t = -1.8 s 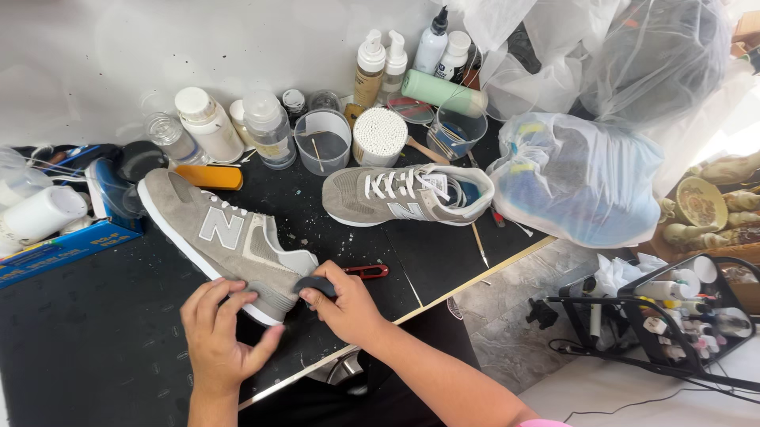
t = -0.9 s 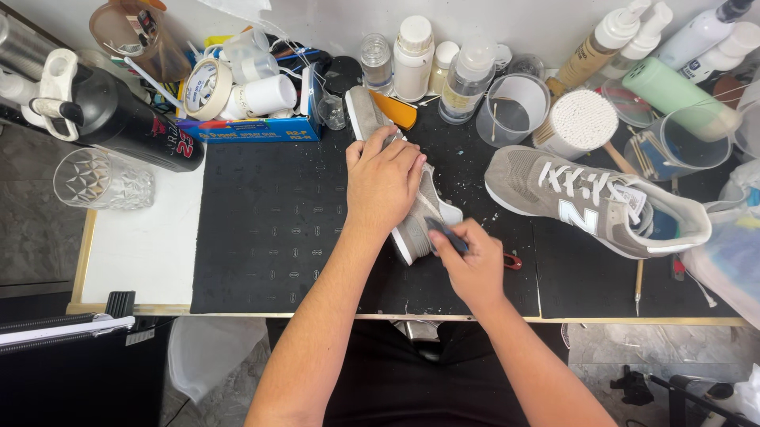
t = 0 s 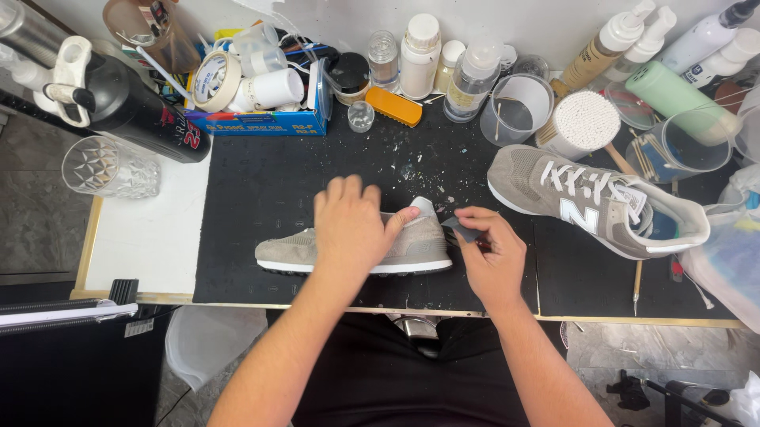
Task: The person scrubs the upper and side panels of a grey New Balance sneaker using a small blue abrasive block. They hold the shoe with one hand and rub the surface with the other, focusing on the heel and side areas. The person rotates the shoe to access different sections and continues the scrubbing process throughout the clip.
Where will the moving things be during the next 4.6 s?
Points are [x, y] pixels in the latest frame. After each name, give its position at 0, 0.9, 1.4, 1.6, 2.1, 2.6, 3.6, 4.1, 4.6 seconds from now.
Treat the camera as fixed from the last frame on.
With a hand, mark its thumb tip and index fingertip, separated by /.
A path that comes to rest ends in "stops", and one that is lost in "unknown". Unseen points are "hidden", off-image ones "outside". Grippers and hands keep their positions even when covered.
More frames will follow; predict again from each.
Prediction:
small dark blue abrasive block: [461, 228] [446, 208] [448, 201] [446, 203] [448, 204] [452, 206] stops
left hand: [417, 212]/[377, 204] [435, 195]/[413, 210] [426, 197]/[421, 208] [426, 200]/[421, 209] [428, 185]/[414, 181] [424, 177]/[411, 183] stops
right hand: [459, 233]/[463, 224] [445, 222]/[440, 210] [448, 216]/[443, 208] [445, 223]/[442, 215] [447, 212]/[444, 203] [442, 214]/[439, 209] [440, 199]/[442, 200] stops

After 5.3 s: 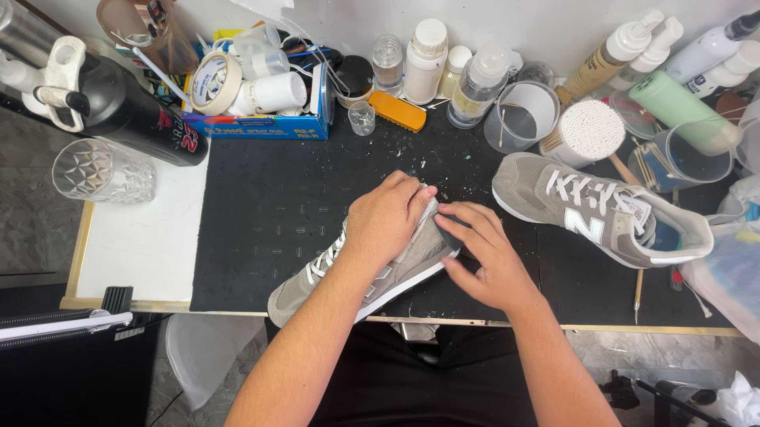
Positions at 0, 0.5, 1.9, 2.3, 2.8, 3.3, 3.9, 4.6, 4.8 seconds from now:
right hand: [445, 262]/[438, 222] [443, 228]/[440, 211] [447, 216]/[438, 206] [440, 235]/[428, 226] [446, 250]/[420, 238] [441, 244]/[415, 239] [452, 227]/[427, 220] [433, 252]/[415, 243] [449, 242]/[425, 228]

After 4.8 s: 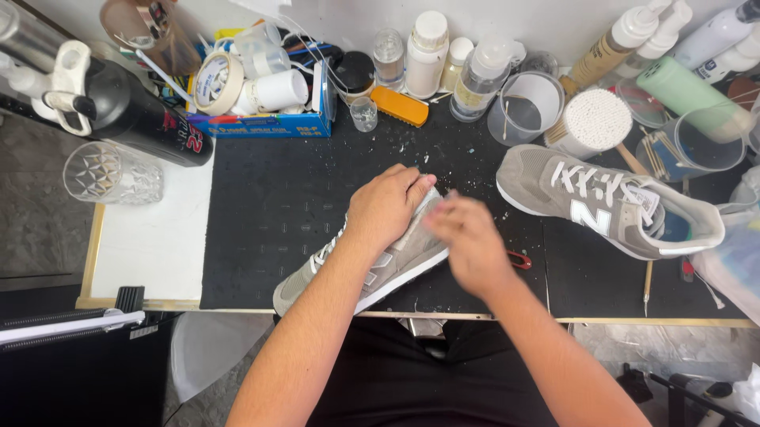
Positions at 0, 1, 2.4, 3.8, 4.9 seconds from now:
grey New Balance sneaker: [370, 254] [370, 251] [371, 254] [377, 244] [376, 239]
small dark blue abrasive block: hidden hidden hidden [476, 223] [468, 209]
left hand: [432, 182]/[419, 189] [431, 178]/[417, 188] [430, 182]/[417, 190] [455, 187]/[438, 187] [451, 177]/[437, 183]
right hand: [451, 236]/[426, 222] [444, 227]/[427, 216] [454, 202]/[445, 194] [475, 228]/[474, 210] [471, 207]/[467, 199]

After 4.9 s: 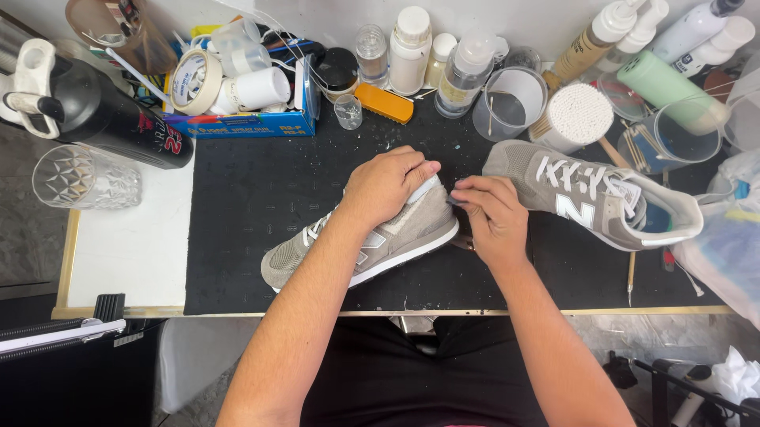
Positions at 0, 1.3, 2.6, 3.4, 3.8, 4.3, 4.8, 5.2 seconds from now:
grey New Balance sneaker: [366, 232] [364, 231] [363, 233] [361, 232] [361, 230] [360, 235] [351, 261] [351, 262]
small dark blue abrasive block: [456, 199] hidden hidden [463, 216] [436, 217] [458, 226] [476, 234] [446, 210]
left hand: [438, 168]/[425, 175] [437, 166]/[422, 174] [437, 160]/[424, 170] [438, 159]/[423, 171] [437, 159]/[422, 172] [437, 160]/[423, 172] [435, 205]/[412, 207] [434, 208]/[413, 208]
right hand: [459, 198]/[454, 190] [455, 213]/[447, 208] [439, 222]/[434, 220] [447, 207]/[445, 200] [438, 214]/[435, 209] [445, 221]/[437, 214] [477, 224]/[481, 215] [444, 213]/[450, 229]

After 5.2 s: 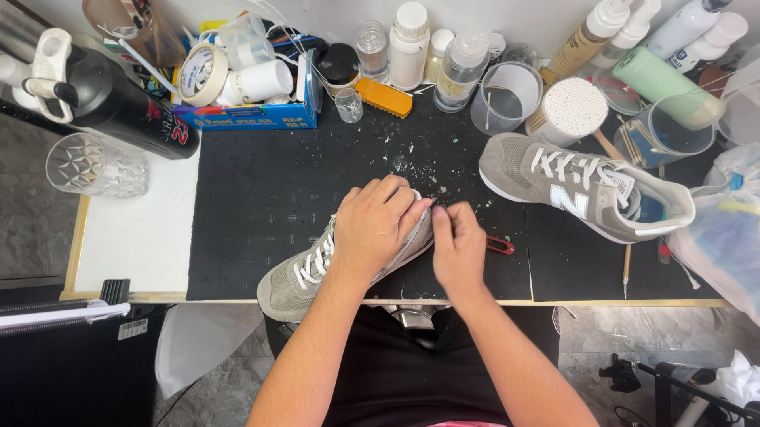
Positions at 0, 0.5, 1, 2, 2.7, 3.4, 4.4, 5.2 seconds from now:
grey New Balance sneaker: [347, 257] [342, 262] [352, 269] [352, 266] [356, 263] [351, 280] [358, 263] [354, 253]
small dark blue abrasive block: [442, 208] [438, 212] hidden hidden hidden [451, 256] [449, 219] [448, 211]
left hand: [429, 205]/[409, 205] [427, 204]/[409, 209] [428, 211]/[410, 215] [430, 198]/[406, 207] [427, 190]/[412, 199] [408, 222]/[409, 230] [446, 237]/[429, 227] [444, 220]/[429, 217]
right hand: [439, 211]/[445, 227] [436, 217]/[440, 233] [438, 209]/[444, 225] [440, 200]/[445, 217] [407, 288]/[415, 292] [441, 267]/[448, 241] [448, 225]/[440, 216] [449, 232]/[443, 214]

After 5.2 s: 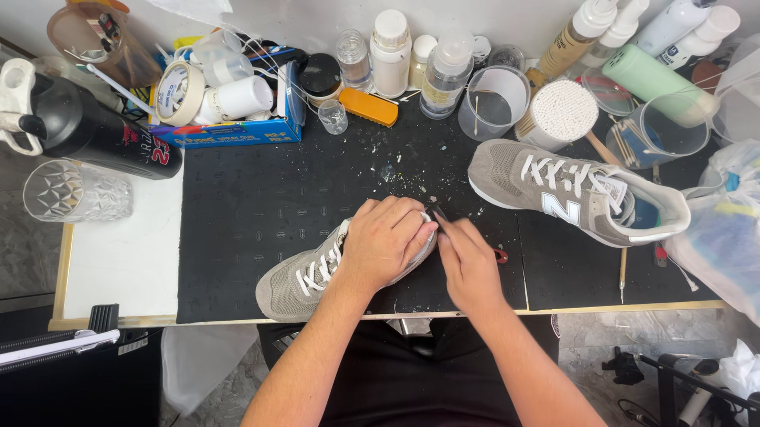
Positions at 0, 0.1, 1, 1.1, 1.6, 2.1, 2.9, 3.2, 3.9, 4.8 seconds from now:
grey New Balance sneaker: [346, 263] [345, 262] [344, 262] [343, 264] [342, 261] [341, 264] [339, 250] stops
small dark blue abrasive block: [439, 215] [436, 216] [445, 236] [451, 241] [441, 224] [467, 236] [449, 226] [441, 239] hidden hidden
left hand: [434, 225]/[420, 222] [433, 225]/[419, 222] [435, 226]/[418, 223] [435, 226]/[417, 226] [434, 225]/[416, 223] [433, 229]/[415, 230] [429, 216]/[415, 214] [427, 213]/[415, 215] [425, 210]/[413, 215] [424, 208]/[411, 216]
right hand: [441, 236]/[434, 218] [441, 237]/[434, 218] [448, 260]/[441, 239] [459, 246]/[449, 234] [440, 249]/[435, 225] [475, 253]/[466, 240] [445, 238]/[449, 211] [443, 246]/[442, 235] [445, 237]/[441, 233] [448, 234]/[444, 234]

